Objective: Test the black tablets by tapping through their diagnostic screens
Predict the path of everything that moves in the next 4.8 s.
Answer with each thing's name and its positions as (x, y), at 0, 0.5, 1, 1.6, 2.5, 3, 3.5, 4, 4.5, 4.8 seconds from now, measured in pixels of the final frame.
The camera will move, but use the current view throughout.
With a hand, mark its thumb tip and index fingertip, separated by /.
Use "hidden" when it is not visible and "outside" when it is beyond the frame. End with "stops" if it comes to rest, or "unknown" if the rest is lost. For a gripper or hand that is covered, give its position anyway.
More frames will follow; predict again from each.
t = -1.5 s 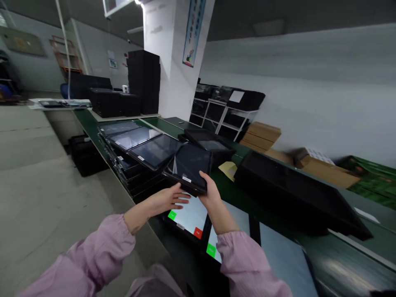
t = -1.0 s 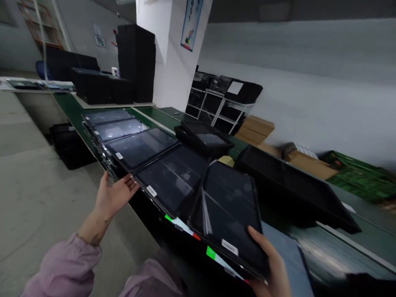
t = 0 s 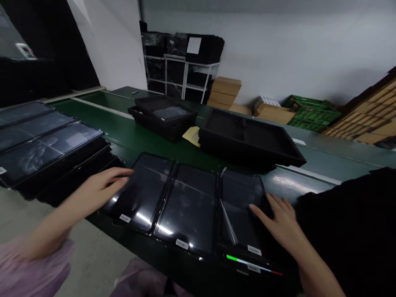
black tablet: (140, 190) (147, 191) (148, 186) stops
black tablet with loose film: (245, 213) (248, 215) (248, 219) (247, 218) (246, 225) (246, 224) (242, 222) (252, 220) stops
left hand: (129, 182)/(134, 175) (177, 165)/(178, 160) (183, 163)/(186, 160) (218, 181)/(223, 181) (219, 178)/(222, 179) (199, 188)/(209, 185) (181, 199)/(187, 193) (130, 192)/(143, 189) (126, 181)/(134, 178) (116, 180)/(120, 167)
right hand: (254, 204)/(262, 194) (248, 183)/(252, 174) (263, 194)/(265, 190) (264, 193)/(267, 188) (279, 200)/(272, 202) (273, 199)/(268, 202) (272, 200)/(265, 203) (308, 238)/(287, 232) (274, 240)/(263, 221) (207, 243)/(200, 225)

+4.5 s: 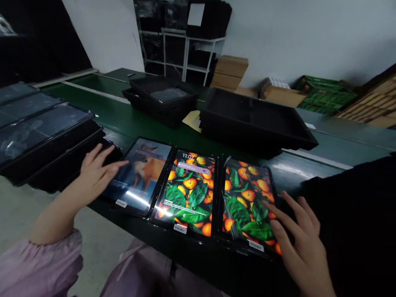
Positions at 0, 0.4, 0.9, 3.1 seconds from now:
left hand: (116, 167)/(126, 164) (105, 166)/(110, 152) (111, 170)/(114, 161) (113, 185)/(115, 170)
right hand: (274, 223)/(263, 205) (204, 227)/(196, 210) (251, 237)/(239, 221) (228, 234)/(221, 218)

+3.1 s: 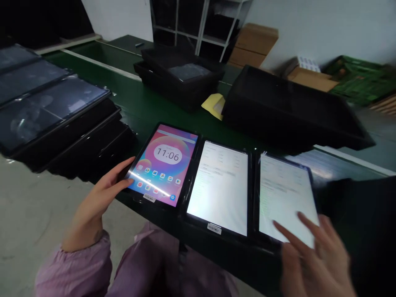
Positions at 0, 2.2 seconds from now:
left hand: (138, 175)/(135, 157) (138, 166)/(134, 153)
right hand: (280, 240)/(277, 224) (256, 231)/(243, 223)

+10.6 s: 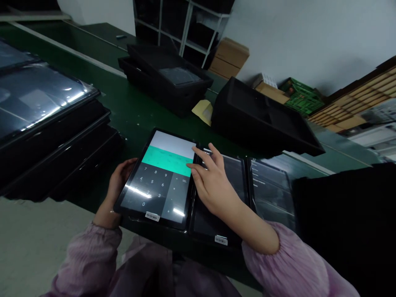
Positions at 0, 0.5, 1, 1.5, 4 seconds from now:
left hand: (129, 160)/(134, 160) (128, 168)/(136, 163) (150, 166)/(146, 148) (125, 156)/(132, 148) unknown
right hand: (192, 169)/(184, 165) (189, 176)/(179, 170) (186, 174)/(175, 165) (189, 173)/(181, 166) (283, 190)/(268, 179)

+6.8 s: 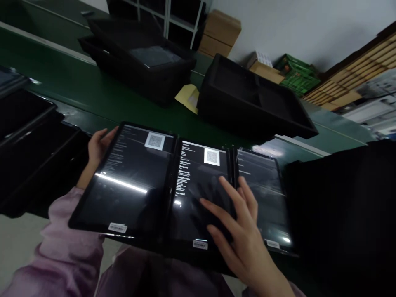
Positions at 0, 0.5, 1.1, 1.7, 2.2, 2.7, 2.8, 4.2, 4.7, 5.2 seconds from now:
black tablet: hidden (138, 183) (135, 182) (140, 182) (134, 180) (126, 177) (125, 178) (122, 173) (129, 180) (136, 186)
right hand: (213, 221)/(206, 201) (209, 212)/(200, 198) (218, 210)/(207, 193) (221, 200)/(209, 185) (209, 172)/(205, 159) (264, 171)/(253, 164) (262, 169)/(251, 161) (265, 175)/(252, 166) (245, 174)/(231, 165) (202, 171)/(194, 162)

